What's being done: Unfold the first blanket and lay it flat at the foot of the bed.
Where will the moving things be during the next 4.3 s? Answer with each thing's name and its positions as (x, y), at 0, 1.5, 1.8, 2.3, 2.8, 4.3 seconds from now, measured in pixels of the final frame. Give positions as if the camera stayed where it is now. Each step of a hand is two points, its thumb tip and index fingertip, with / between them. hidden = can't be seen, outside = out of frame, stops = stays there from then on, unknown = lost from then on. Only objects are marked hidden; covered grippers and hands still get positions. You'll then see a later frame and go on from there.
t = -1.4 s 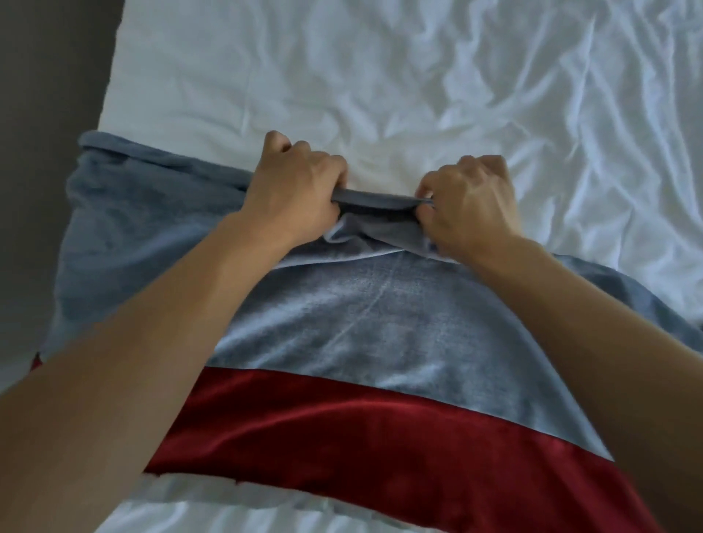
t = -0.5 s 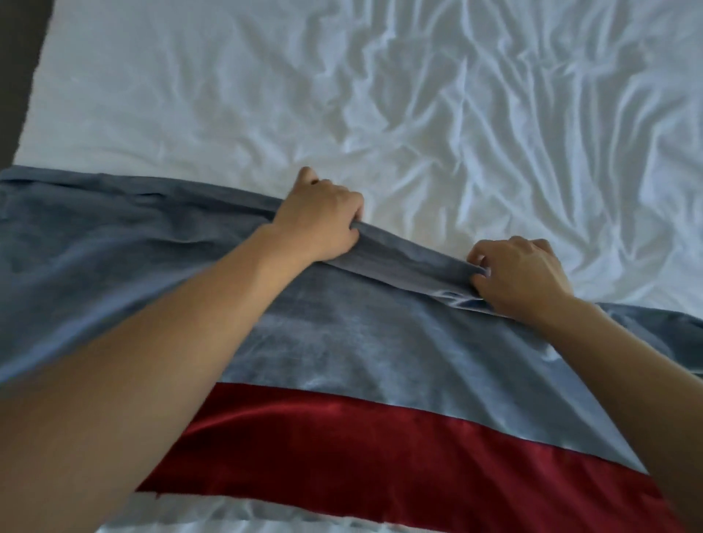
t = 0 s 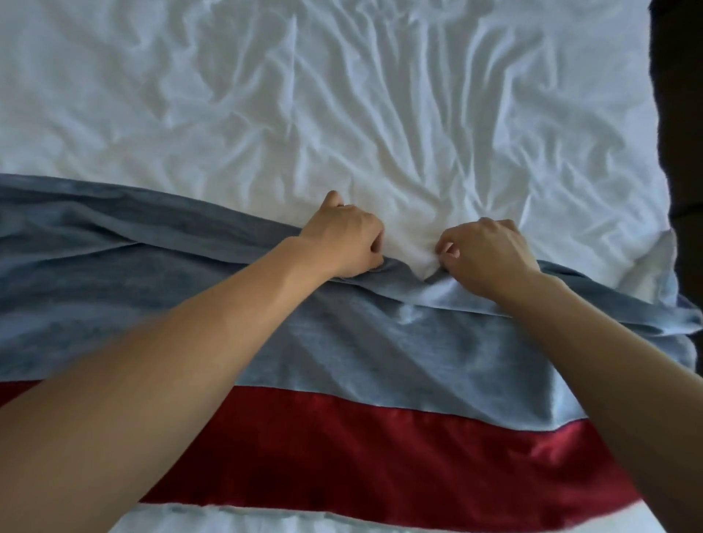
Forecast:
gray-blue blanket with red stripe: (291, 341) (421, 324) (449, 326) (464, 327) (494, 317) (507, 303)
left hand: (385, 251)/(374, 250) (505, 228)/(496, 224) (562, 233)/(551, 233) (541, 214)/(542, 220) (647, 264)/(634, 270) (627, 198)/(623, 198)
right hand: (450, 245)/(436, 249) (572, 232)/(560, 231) (579, 241)/(571, 241) (608, 245)/(605, 244) (676, 266)/(657, 263) (685, 207)/(670, 197)

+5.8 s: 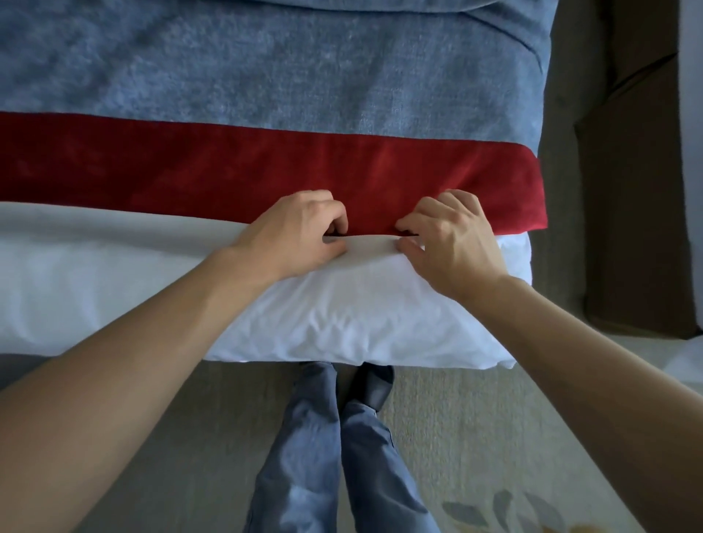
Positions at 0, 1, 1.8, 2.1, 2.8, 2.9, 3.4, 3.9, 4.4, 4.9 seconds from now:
gray-blue blanket with red stripe: (209, 88) (152, 124) (140, 131) (118, 130) (101, 136) (103, 141) (6, 108) outside outside (133, 134)
left hand: (342, 241)/(341, 231) (323, 277)/(319, 290) (299, 239)/(304, 239) (296, 257)/(300, 265) (269, 281)/(271, 290) (277, 294)/(277, 305) (52, 238)/(52, 231) outside (39, 188)/(34, 198) (116, 6)/(112, 1)
right hand: (407, 232)/(405, 228) (429, 269)/(422, 275) (378, 252)/(379, 256) (395, 256)/(384, 257) (346, 275)/(334, 288) (352, 285)/(338, 295) (148, 244)/(136, 246) (103, 283)/(80, 276) (90, 212)/(113, 214) (309, 42)/(302, 21)

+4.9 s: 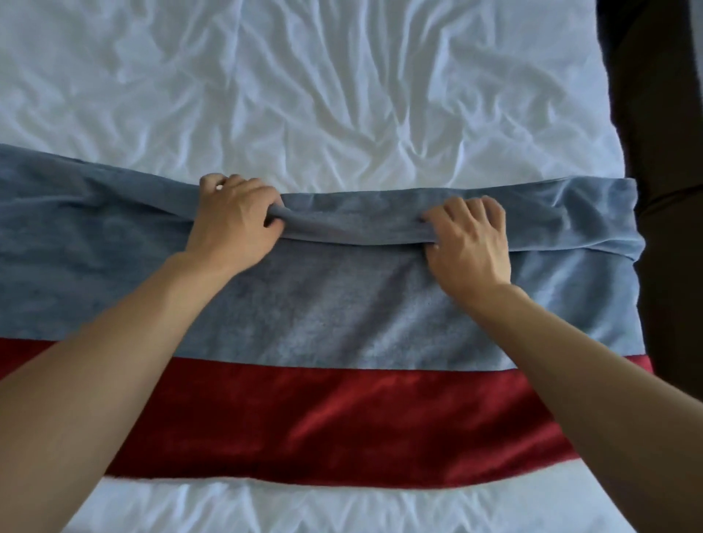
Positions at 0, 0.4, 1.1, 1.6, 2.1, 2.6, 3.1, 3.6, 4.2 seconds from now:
gray-blue blanket with red stripe: (286, 319) (289, 287) (426, 291) (432, 218) (446, 209) (473, 218) (449, 247) (433, 285) (349, 300)
left hand: (282, 215)/(278, 210) (309, 166)/(300, 165) (469, 183)/(477, 185) (569, 181)/(562, 179) (600, 172)/(579, 168) (608, 198)/(616, 171) (597, 242)/(601, 204) (562, 292)/(563, 244) (487, 339)/(484, 288)
right hand: (442, 239)/(434, 220) (453, 178)/(452, 180) (598, 205)/(601, 208) (614, 187)/(617, 188) (622, 194)/(626, 205) (620, 191)/(627, 172) (614, 230)/(619, 207) (619, 329)/(606, 318) (528, 310)/(557, 262)

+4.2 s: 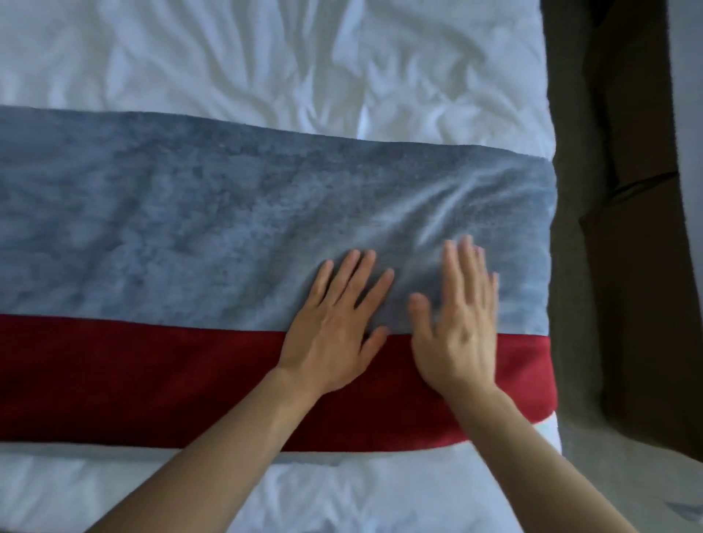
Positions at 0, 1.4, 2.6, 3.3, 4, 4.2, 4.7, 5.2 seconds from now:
gray-blue blanket with red stripe: (209, 275) (206, 263) (163, 282) (164, 275) (167, 263) (154, 255) (139, 252) (166, 234)
left hand: (382, 323)/(383, 269) outside outside outside outside outside outside outside
right hand: (418, 293)/(453, 241) outside outside outside outside outside outside outside

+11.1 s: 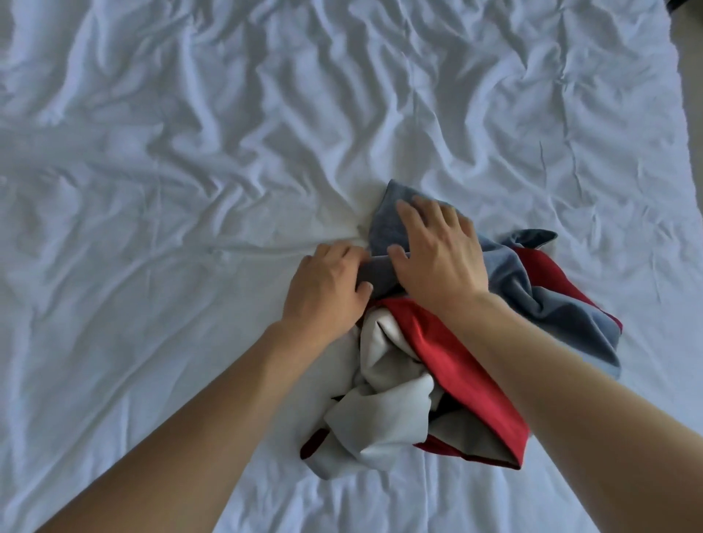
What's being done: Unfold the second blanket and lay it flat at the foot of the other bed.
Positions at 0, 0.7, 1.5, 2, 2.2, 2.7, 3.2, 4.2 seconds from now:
gray-blue blanket with red stripe: (450, 346) (412, 338) (377, 347) (243, 275) (185, 282) (106, 327) (70, 290) (102, 325)
left hand: (369, 283)/(366, 260) (303, 243)/(294, 254) (206, 279)/(201, 287) (43, 308)/(36, 315) outside outside outside outside
right hand: (398, 245)/(404, 204) (311, 227)/(301, 206) (219, 254)/(224, 260) (49, 284)/(58, 288) outside/(0, 301) outside outside outside

